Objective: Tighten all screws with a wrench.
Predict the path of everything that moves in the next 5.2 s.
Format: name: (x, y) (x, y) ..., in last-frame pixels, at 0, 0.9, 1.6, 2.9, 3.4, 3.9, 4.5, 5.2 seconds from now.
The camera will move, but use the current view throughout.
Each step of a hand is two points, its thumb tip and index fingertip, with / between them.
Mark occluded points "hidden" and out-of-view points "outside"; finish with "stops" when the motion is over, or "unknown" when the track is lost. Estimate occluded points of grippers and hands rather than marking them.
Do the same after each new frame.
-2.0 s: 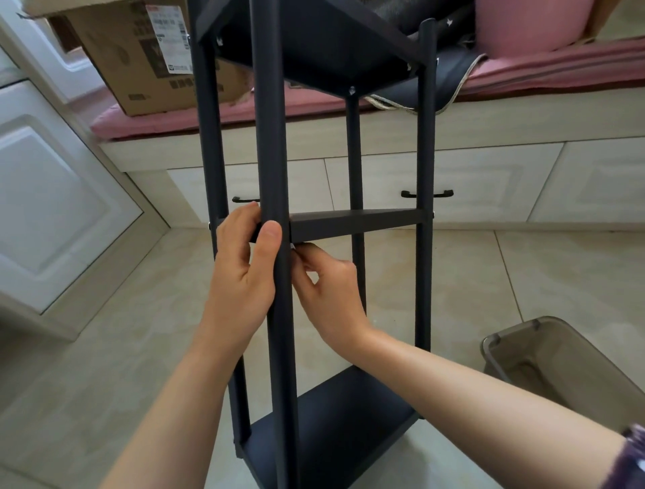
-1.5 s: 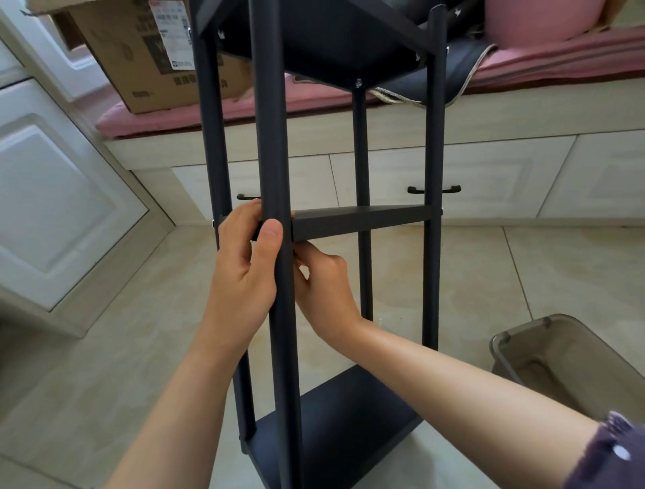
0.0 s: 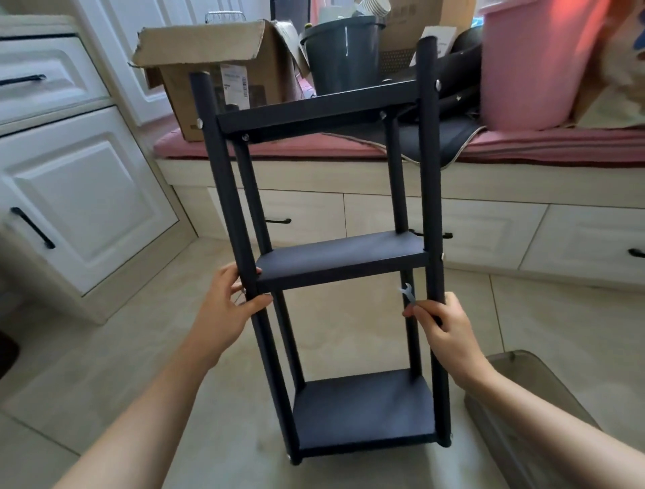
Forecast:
black three-tier shelf rack: (338, 258) (326, 272) (316, 272) (334, 272) (331, 271) (342, 272) stops
small silver wrench: (409, 295) (350, 365) (342, 371) (336, 304) (331, 302) (335, 302) (339, 301) (335, 296)
left hand: (269, 296)/(262, 271) (247, 292)/(231, 261) (337, 286)/(336, 262) (312, 276)/(328, 266) (307, 277)/(324, 268) (313, 278)/(333, 269) (315, 276)/(333, 266) (309, 274)/(329, 267)
right hand: (418, 309)/(405, 316) (364, 361)/(358, 364) (356, 375)/(344, 387) (345, 313)/(329, 326) (337, 308)/(324, 323) (310, 307)/(298, 306) (338, 307)/(328, 325) (335, 298)/(324, 315)

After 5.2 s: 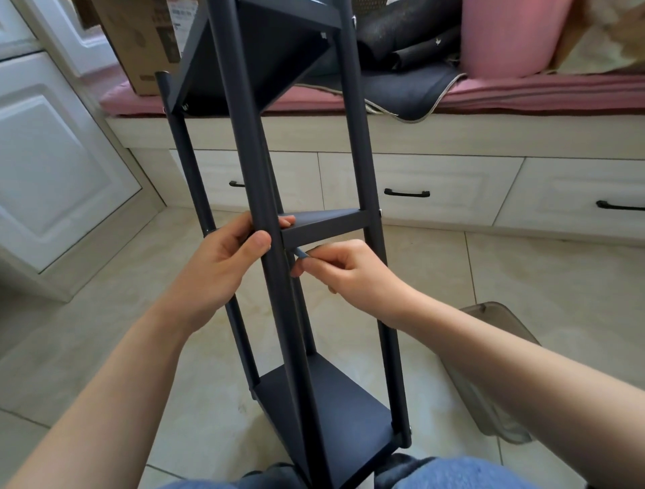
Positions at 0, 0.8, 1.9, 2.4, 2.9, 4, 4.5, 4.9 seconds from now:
black three-tier shelf rack: (304, 225) (306, 225) (296, 227) (294, 227) (302, 226) (295, 232) (290, 239) (287, 239)
small silver wrench: (301, 254) hidden (296, 253) (288, 256) hidden (299, 282) (358, 282) (345, 293)
left hand: (269, 231)/(292, 223) (271, 230)/(295, 223) (259, 229)/(285, 223) (256, 228)/(284, 222) (263, 224)/(287, 219) (256, 237)/(279, 228) (262, 247)/(262, 243) (262, 252)/(254, 240)
right hand: (302, 257)/(290, 275) (272, 253)/(260, 254) (295, 252)/(279, 269) (292, 260)/(278, 270) (278, 268)/(267, 270) (299, 298)/(289, 319) (358, 302)/(349, 321) (347, 307)/(335, 317)

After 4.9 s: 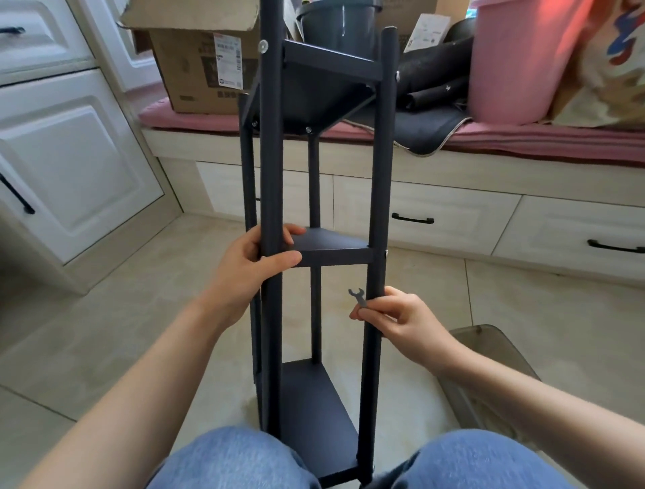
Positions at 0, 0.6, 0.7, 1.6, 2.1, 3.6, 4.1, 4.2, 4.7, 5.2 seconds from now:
black three-tier shelf rack: (315, 247) (330, 240) (330, 239) (334, 238) (341, 227) (330, 230) (333, 230) stops
small silver wrench: (360, 298) (368, 301) (365, 304) (349, 307) (313, 313) (313, 260) (307, 258) (308, 258) (316, 260) (316, 259)
left hand: (297, 256)/(290, 245) (299, 258)/(302, 231) (300, 253)/(300, 222) (393, 228)/(385, 236) (361, 230)/(360, 224) (306, 217)/(316, 220) (306, 215)/(316, 220) (310, 215)/(320, 222) stops
right hand: (360, 311)/(350, 318) (372, 314)/(362, 313) (370, 315)/(361, 314) (355, 312)/(351, 311) (323, 313)/(326, 308) (317, 265)/(303, 275) (305, 264)/(295, 265) (304, 261)/(294, 256) (324, 265)/(308, 271) (321, 265)/(307, 273)

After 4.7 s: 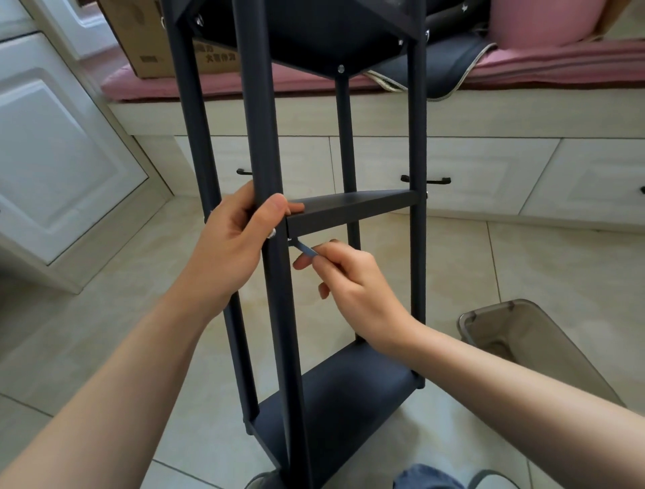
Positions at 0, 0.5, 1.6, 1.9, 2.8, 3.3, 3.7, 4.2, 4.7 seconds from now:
black three-tier shelf rack: (321, 210) (324, 210) (327, 211) (331, 212) (334, 211) (331, 211) (333, 211) (325, 211) (313, 210)
small silver wrench: (304, 249) (304, 248) (299, 246) (317, 248) (300, 245) (299, 246) (298, 247) (298, 248) (279, 244)
left hand: (283, 184)/(296, 195) (288, 187)/(300, 199) (288, 194)/(312, 204) (301, 208)/(307, 205) (299, 204)/(308, 203) (295, 209)/(308, 207) (296, 209)/(305, 208) (293, 205)/(300, 203) (267, 203)/(276, 198)
right hand: (317, 254)/(295, 265) (312, 255)/(293, 268) (304, 255)/(287, 257) (327, 256)/(309, 263) (302, 252)/(289, 251) (272, 253)/(267, 269) (286, 258)/(274, 260) (297, 255)/(300, 277) (275, 251)/(274, 272)

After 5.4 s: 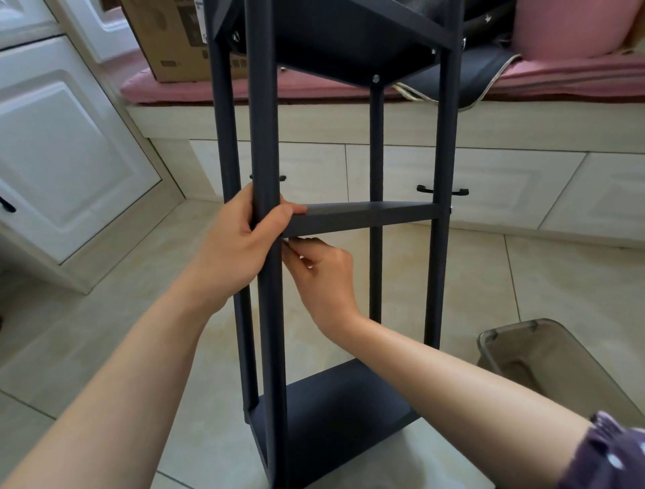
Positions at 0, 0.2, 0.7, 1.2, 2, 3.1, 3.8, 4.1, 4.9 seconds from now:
black three-tier shelf rack: (338, 216) (334, 214) (339, 227) (348, 243) (343, 239) (326, 252) (357, 214) (363, 213) (378, 233)
small silver wrench: (286, 240) (295, 249) (319, 274) (443, 269) (438, 268) (354, 301) (333, 302) (327, 317) (372, 286)
left hand: (288, 202)/(299, 205) (285, 200)/(297, 202) (279, 222)/(289, 225) (271, 251)/(279, 246) (242, 269)/(243, 247) (400, 218)/(383, 202) (380, 219)/(372, 191) (383, 211)/(376, 181) (349, 233)/(350, 215)
right hand: (285, 247)/(279, 248) (278, 243)/(271, 247) (328, 290)/(315, 306) (439, 277)/(432, 289) (439, 287)/(431, 291) (368, 316)/(351, 312) (351, 303)/(342, 298) (341, 312)/(334, 308) (385, 298)/(361, 311)

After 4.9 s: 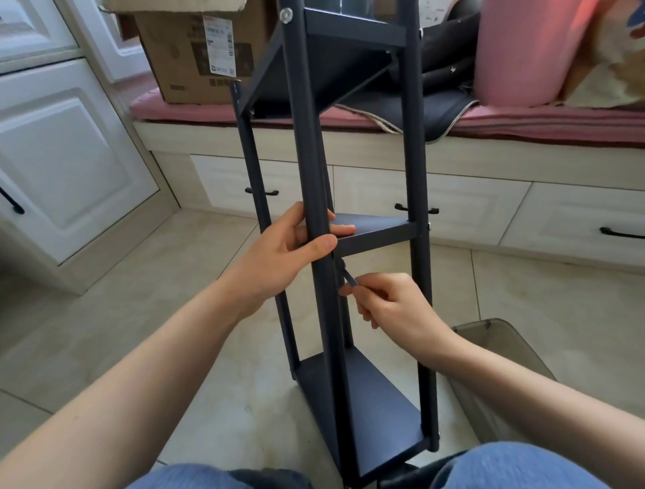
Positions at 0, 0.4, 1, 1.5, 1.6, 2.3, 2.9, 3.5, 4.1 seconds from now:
black three-tier shelf rack: (353, 235) (355, 232) (367, 233) (371, 234) (372, 234) (386, 240) (382, 239) stops
small silver wrench: (349, 277) (344, 265) (350, 269) (358, 269) (359, 269) (371, 271) (351, 269) hidden hidden
left hand: (331, 234)/(333, 221) (332, 233)/(333, 222) (345, 236)/(346, 223) (345, 235)/(349, 224) (347, 237)/(350, 227) (357, 243)/(361, 231) (353, 240)/(356, 227) (345, 233)/(350, 220) (350, 235)/(357, 221)
right hand: (358, 287)/(340, 296) (353, 269)/(339, 279) (354, 275)/(343, 279) (329, 267)/(319, 270) (327, 268)/(317, 267) (370, 275)/(356, 285) (351, 272)/(340, 264) (337, 262)/(331, 264) (334, 264)/(326, 270)

